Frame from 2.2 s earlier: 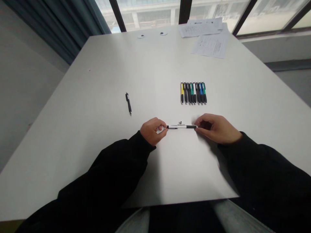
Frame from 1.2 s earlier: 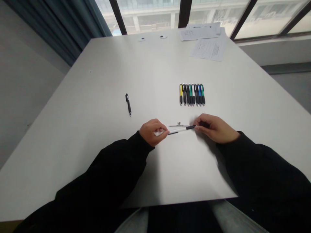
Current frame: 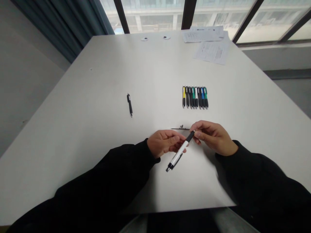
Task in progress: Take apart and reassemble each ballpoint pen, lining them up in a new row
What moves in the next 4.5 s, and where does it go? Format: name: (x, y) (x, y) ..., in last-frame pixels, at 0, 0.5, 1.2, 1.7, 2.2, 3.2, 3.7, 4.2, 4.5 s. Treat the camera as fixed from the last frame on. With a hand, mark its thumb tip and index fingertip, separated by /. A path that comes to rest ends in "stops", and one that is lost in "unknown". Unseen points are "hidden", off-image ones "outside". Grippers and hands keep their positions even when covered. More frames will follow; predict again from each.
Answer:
thin ink refill: (181, 129) (181, 129) (198, 123) (199, 125) (198, 129) hidden hidden hidden hidden
small pen spring: (183, 127) (183, 127) (183, 127) (183, 127) (183, 127) (183, 127) (193, 130) (193, 132) (194, 133)
left hand: (182, 139)/(184, 141) (185, 147)/(185, 146) (183, 149)/(184, 148) (184, 151)/(185, 150) (185, 152)/(187, 151) (187, 149)/(187, 147) (186, 149)/(185, 147) (186, 151)/(186, 149) (187, 152)/(186, 150)
right hand: (194, 134)/(192, 133) (191, 133)/(188, 130) (211, 121)/(208, 119) (208, 114)/(208, 117) (204, 119)/(203, 121) (188, 130)/(186, 126) (196, 125)/(197, 130) (195, 125)/(200, 136) (195, 124)/(200, 136)

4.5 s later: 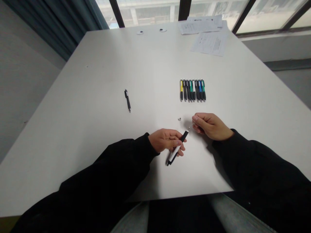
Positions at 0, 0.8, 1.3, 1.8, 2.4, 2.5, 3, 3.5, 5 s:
white pen barrel with black grip: (177, 148) (178, 147) (178, 145) (178, 145) (176, 149) (176, 150) (177, 148) (177, 148) (185, 125)
silver pen tip cone: (179, 119) (179, 119) (179, 119) (188, 122) (186, 132) (186, 133) (187, 131) (187, 130) hidden
left hand: (185, 144)/(185, 143) (185, 143)/(184, 142) (184, 141)/(184, 141) (183, 141)/(183, 140) (183, 144)/(183, 144) (183, 145)/(183, 144) (185, 144)/(183, 144) (184, 143)/(183, 143) (184, 137)/(180, 130)
right hand: (193, 118)/(198, 129) (188, 127)/(188, 129) (183, 124)/(176, 118) (190, 124)/(187, 116) (186, 132)/(186, 131) (183, 133)/(189, 133) (187, 127)/(194, 136) (188, 128)/(185, 130) (194, 112)/(195, 110)

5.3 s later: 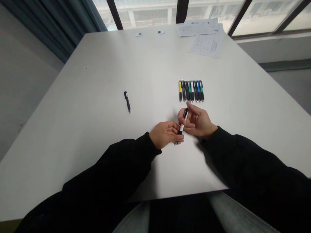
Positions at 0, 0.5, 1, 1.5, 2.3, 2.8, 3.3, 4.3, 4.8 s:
white pen barrel with black grip: (183, 125) (179, 125) (166, 108) (171, 95) (177, 90) stops
black ballpoint pen: (127, 102) (127, 102) (127, 102) (127, 102) (127, 102) (127, 102) (163, 107) (173, 118) (173, 109)
left hand: (186, 139)/(180, 132) (185, 138)/(177, 130) (175, 120)/(166, 118) (173, 98)/(168, 106) (169, 101)/(165, 107) (154, 104)/(151, 104) (160, 113)/(160, 115) (175, 119)/(174, 118) (161, 111)/(159, 108)
right hand: (186, 103)/(181, 117) (178, 103)/(178, 119) (167, 129)/(175, 133) (172, 107)/(176, 111) (175, 103)/(178, 107) (172, 109)/(178, 115) (180, 102)/(180, 107) (181, 111)/(180, 109) (186, 113)/(186, 110)

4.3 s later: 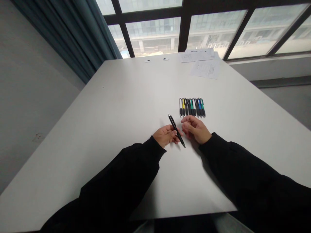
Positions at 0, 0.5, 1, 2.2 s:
black ballpoint pen: (177, 131) (176, 123) stops
left hand: (179, 132)/(178, 131) (166, 124)/(164, 122) (164, 121)/(164, 125) (163, 119)/(160, 131)
right hand: (184, 125)/(184, 123) (189, 127)/(188, 124) (192, 122)/(191, 123) (193, 118)/(196, 133)

